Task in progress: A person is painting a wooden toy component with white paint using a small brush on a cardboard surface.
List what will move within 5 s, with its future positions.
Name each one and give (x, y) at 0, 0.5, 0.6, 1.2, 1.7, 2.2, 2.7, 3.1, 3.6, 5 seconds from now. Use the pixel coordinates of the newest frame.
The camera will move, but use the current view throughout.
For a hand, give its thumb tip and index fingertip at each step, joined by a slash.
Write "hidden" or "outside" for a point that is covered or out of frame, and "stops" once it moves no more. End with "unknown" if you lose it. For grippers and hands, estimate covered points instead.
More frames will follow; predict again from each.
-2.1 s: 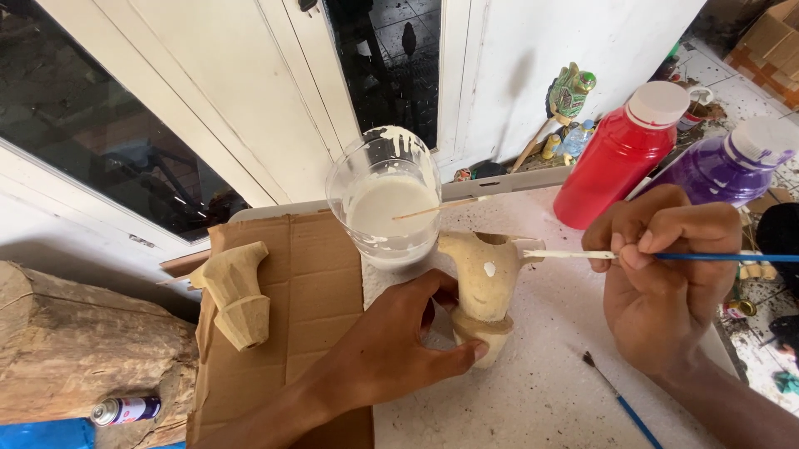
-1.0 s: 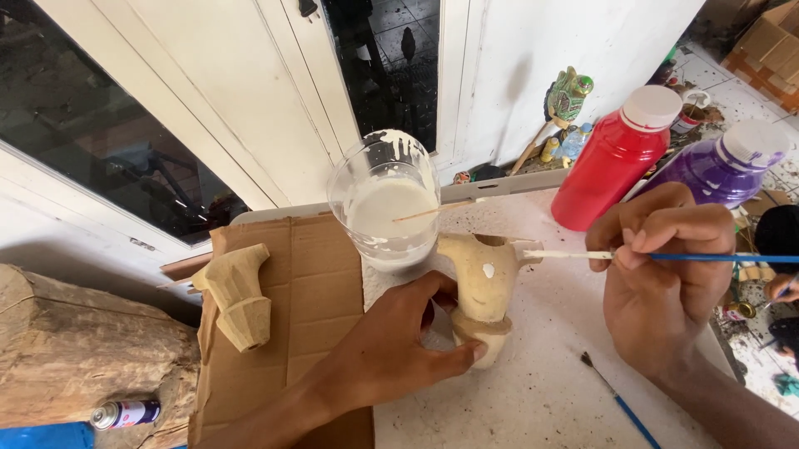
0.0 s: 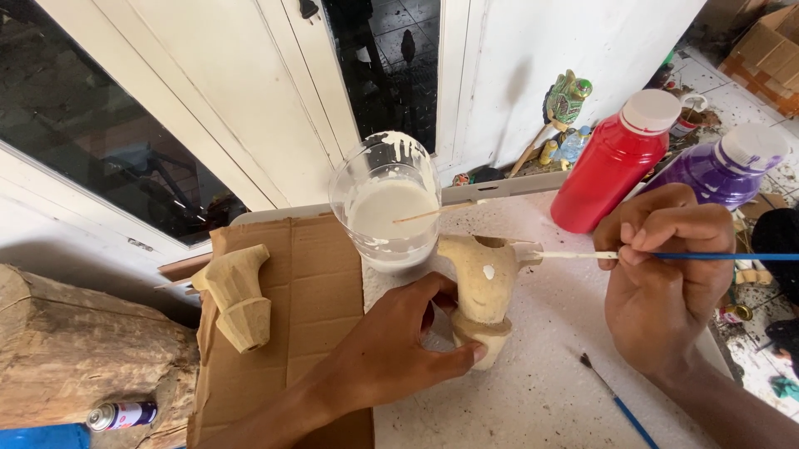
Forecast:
blue paintbrush with white-coated tip: (670, 256) (668, 263) (671, 260) (673, 246) (639, 228) (649, 230) stops
left hand: (477, 353)/(462, 307) (479, 353)/(461, 309) (479, 354)/(461, 308) (480, 365)/(466, 310) stops
right hand: (622, 243)/(644, 239) (618, 245)/(635, 246) (623, 241)/(640, 242) (637, 231)/(667, 225) (605, 229)/(622, 221) (618, 230)/(627, 220) (624, 221)/(635, 216) (621, 225)/(631, 212) (615, 219)/(621, 212) (615, 228)/(624, 212)

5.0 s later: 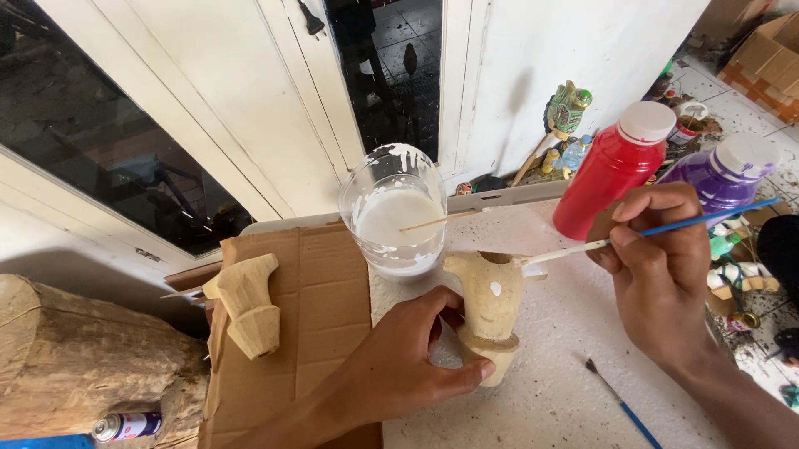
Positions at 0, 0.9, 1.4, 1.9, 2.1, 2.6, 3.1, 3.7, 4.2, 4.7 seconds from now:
carved wooden torso with white paint spot: (491, 312) (489, 312) (480, 301) (462, 283) (462, 283) (462, 280) (461, 284) (462, 284) (463, 281) (456, 280)
blue paintbrush with white-coated tip: (649, 232) (642, 233) (650, 225) (618, 232) (606, 232) (618, 229) (609, 232) (611, 232) (617, 223) (612, 223)
left hand: (490, 371)/(470, 325) (489, 372)/(469, 325) (483, 362)/(457, 316) (467, 337)/(439, 296) (466, 338)/(439, 294) (465, 337)/(440, 295) (464, 341)/(439, 299) (464, 340)/(440, 293) (466, 334)/(444, 296) (464, 331)/(449, 284)
right hand: (617, 235)/(625, 219) (610, 230)/(614, 223) (629, 220)/(622, 216) (592, 231)/(586, 226) (582, 233)/(578, 228) (597, 224)/(592, 224) (591, 232)/(585, 227) (588, 233)/(586, 225) (596, 217)/(592, 221) (593, 222)/(591, 219)

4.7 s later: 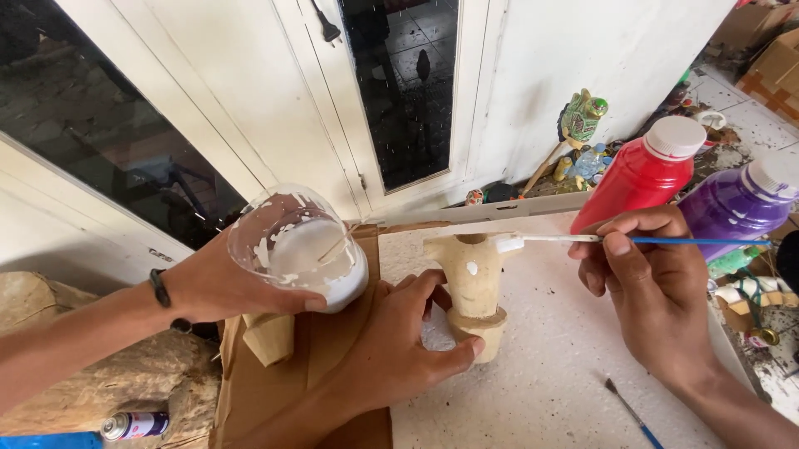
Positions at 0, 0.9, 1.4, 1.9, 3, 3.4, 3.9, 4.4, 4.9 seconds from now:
carved wooden torso with white paint spot: (473, 293) (461, 268) (455, 258) (450, 266) stops
blue paintbrush with white-coated tip: (637, 239) (644, 248) (602, 236) (592, 242) (583, 237) (600, 234) (596, 230) (584, 232) (587, 231)
left hand: (481, 346)/(465, 297) (477, 318)/(450, 291) (469, 305)/(451, 274) (456, 312)/(447, 266) (454, 313)/(438, 278) stops
right hand: (617, 238)/(613, 235) (617, 246)/(592, 234) (558, 229)/(566, 223) (562, 237)/(554, 237) (553, 234)/(544, 231) (572, 226)/(560, 228) (568, 223)/(556, 226) (556, 226)/(545, 225) (558, 231)/(568, 225)

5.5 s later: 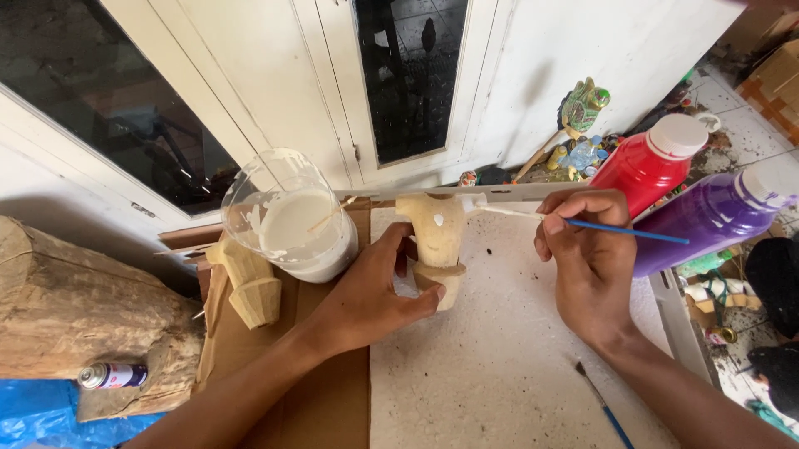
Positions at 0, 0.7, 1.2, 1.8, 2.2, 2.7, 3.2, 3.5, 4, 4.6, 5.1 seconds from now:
blue paintbrush with white-coated tip: (581, 223) (589, 223) (587, 222) (589, 217) (582, 222) (579, 221) (579, 223) (587, 221) (589, 217) (598, 222) (589, 222)
right hand: (556, 214)/(565, 214) (561, 216)/(571, 216) (561, 214)/(570, 211) (561, 211)/(569, 208) (553, 216)/(563, 213) (551, 218)/(561, 215) (550, 218)/(560, 214) (557, 215)/(568, 210) (562, 211)/(570, 208) (570, 212)/(581, 211) (561, 214)/(569, 210)

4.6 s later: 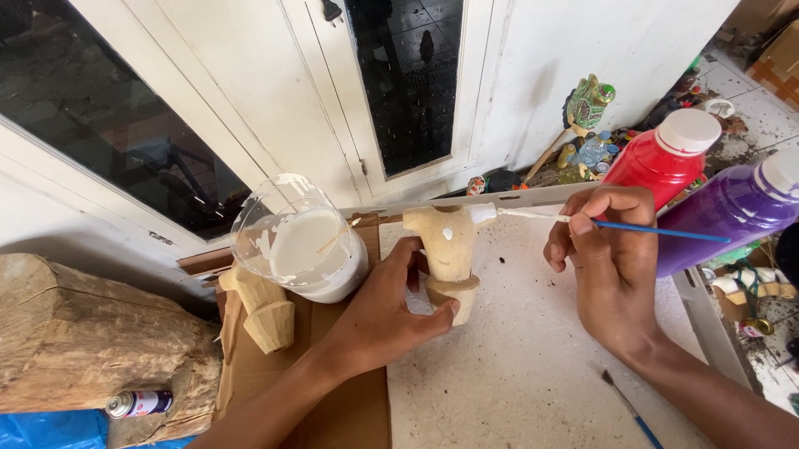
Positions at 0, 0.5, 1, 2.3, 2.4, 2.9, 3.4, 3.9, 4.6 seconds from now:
blue paintbrush with white-coated tip: (612, 224) (602, 225) (594, 230) (595, 230) (605, 226) (600, 222) (593, 227) (598, 232) (590, 236)
right hand: (581, 217)/(593, 215) (572, 218)/(579, 215) (562, 227)/(570, 224) (563, 226)/(573, 223) (573, 220)/(581, 216) (569, 219)/(577, 215) (563, 224)/(572, 220) (567, 231)/(576, 225) (557, 236)/(568, 229)

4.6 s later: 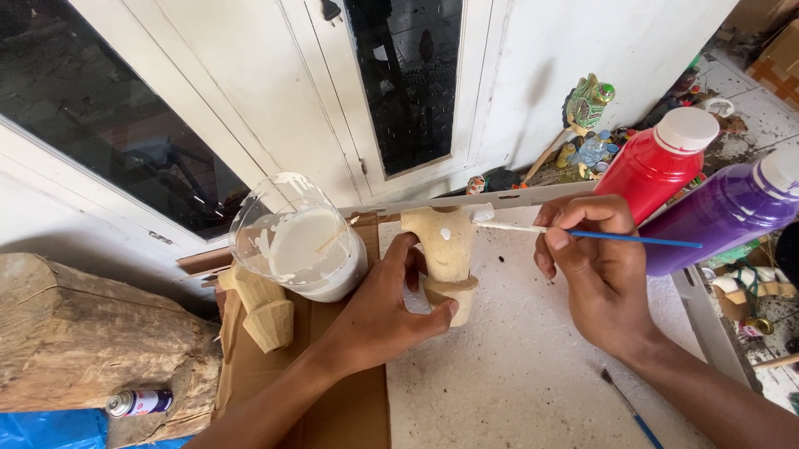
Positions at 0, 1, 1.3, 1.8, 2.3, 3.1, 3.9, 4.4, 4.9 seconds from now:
blue paintbrush with white-coated tip: (589, 234) (604, 225) (592, 232) (614, 223) (605, 222) (625, 217) (639, 218) (638, 219) (629, 221)
left hand: (451, 307)/(435, 266) (453, 307)/(438, 262) (453, 307)/(438, 262) (453, 315)/(434, 265) (453, 318)/(436, 261) (455, 324)/(435, 266) (455, 326)/(435, 265) (453, 323)/(436, 266) (451, 319)/(438, 259)
right hand: (556, 235)/(567, 228) (572, 218)/(581, 217) (560, 229)/(568, 225) (583, 216)/(597, 214) (573, 220)/(586, 214) (595, 214)/(599, 212) (612, 212)/(620, 212) (608, 215)/(612, 215) (598, 216)/(604, 217)

